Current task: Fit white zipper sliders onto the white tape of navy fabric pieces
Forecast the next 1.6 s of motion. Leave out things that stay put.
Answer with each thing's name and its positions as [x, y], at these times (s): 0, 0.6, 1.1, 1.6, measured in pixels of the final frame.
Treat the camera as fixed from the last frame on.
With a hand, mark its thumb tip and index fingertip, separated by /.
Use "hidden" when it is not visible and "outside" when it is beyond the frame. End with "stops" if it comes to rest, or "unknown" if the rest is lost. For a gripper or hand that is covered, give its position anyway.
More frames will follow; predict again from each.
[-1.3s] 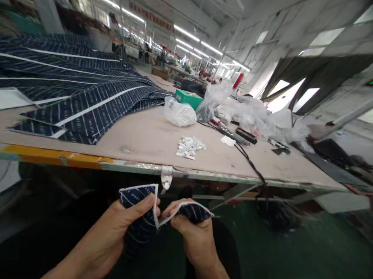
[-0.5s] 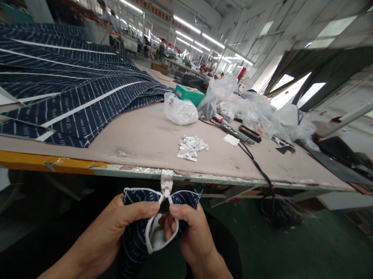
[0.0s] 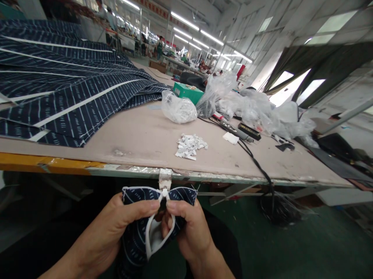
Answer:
navy patterned fabric piece with white zipper tape: [148, 229] [148, 226] [149, 224] [158, 217]
left hand: [167, 203]/[162, 217] [166, 202]/[162, 221] [167, 200]/[163, 216] [158, 215]/[157, 220]
right hand: [169, 205]/[170, 213] [168, 204]/[171, 218] [168, 202]/[171, 219] [169, 218]/[165, 216]

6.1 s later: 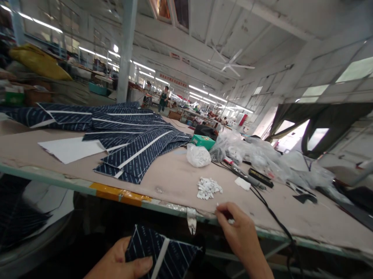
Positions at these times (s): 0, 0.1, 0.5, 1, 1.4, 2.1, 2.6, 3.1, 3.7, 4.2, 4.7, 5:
navy patterned fabric piece with white zipper tape: hidden [157, 264] [154, 277] [157, 278] outside [184, 275] [180, 273] [181, 269] [183, 267] [185, 259] stops
white zipper slider: [217, 206] [215, 211] [195, 235] [190, 229] stops
right hand: [218, 210]/[216, 213] [219, 214]/[216, 216] [199, 241]/[192, 234] [194, 232]/[185, 222] outside/[186, 259] [189, 268]/[192, 266] [204, 242]/[204, 268] [199, 239]/[200, 263] [197, 236]/[200, 257] [198, 231]/[196, 252] [197, 231]/[195, 251] [198, 234]/[196, 256]

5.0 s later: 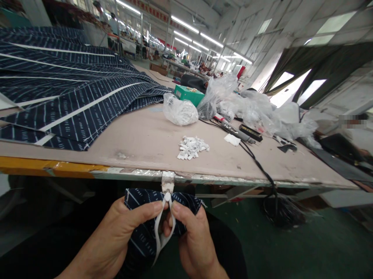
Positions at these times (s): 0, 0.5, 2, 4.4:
navy patterned fabric piece with white zipper tape: [153, 234] [152, 235] [164, 229] hidden
left hand: [169, 201]/[166, 216] [169, 202]/[166, 213] [168, 220]/[160, 233] unknown
right hand: [173, 203]/[171, 223] [172, 202]/[172, 220] [176, 215]/[172, 221] unknown

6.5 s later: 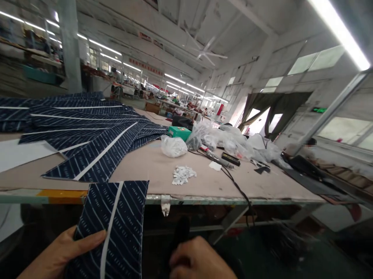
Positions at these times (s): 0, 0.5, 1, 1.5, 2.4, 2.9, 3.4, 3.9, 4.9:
navy patterned fabric piece with white zipper tape: [112, 225] [124, 224] [121, 230] [117, 237] [164, 248] [169, 238] [165, 232] [160, 226] [162, 218]
white zipper slider: hidden hidden [177, 209] [165, 214] [167, 212] stops
left hand: [108, 228]/[103, 221] [122, 231]/[110, 226] unknown
right hand: [171, 259]/[173, 259] [173, 178]/[177, 181] [180, 201]/[177, 205] [165, 217]/[165, 220] [173, 231]/[170, 230] [170, 246]/[167, 245] [168, 243]/[168, 247] [175, 219]/[175, 241] [171, 218]/[173, 236]

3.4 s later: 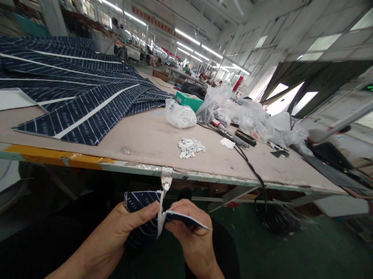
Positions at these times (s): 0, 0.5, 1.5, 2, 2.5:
navy patterned fabric piece with white zipper tape: [156, 221] [148, 223] [150, 216] [152, 213] [153, 213]
left hand: [162, 201]/[160, 211] [160, 195]/[158, 208] [166, 196]/[165, 206] [165, 190]/[163, 204] [166, 187]/[163, 203]
right hand: [165, 222]/[164, 225] [175, 196]/[174, 218] [171, 193]/[172, 211] [170, 191]/[168, 210] [169, 191]/[166, 204]

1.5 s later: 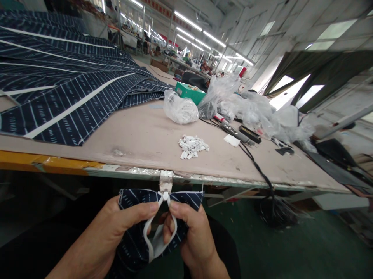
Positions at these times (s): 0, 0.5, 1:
left hand: [164, 209]/[164, 220] [164, 201]/[162, 216] [165, 197]/[161, 215]
right hand: [171, 203]/[173, 224] [170, 202]/[168, 224] [168, 202]/[165, 215]

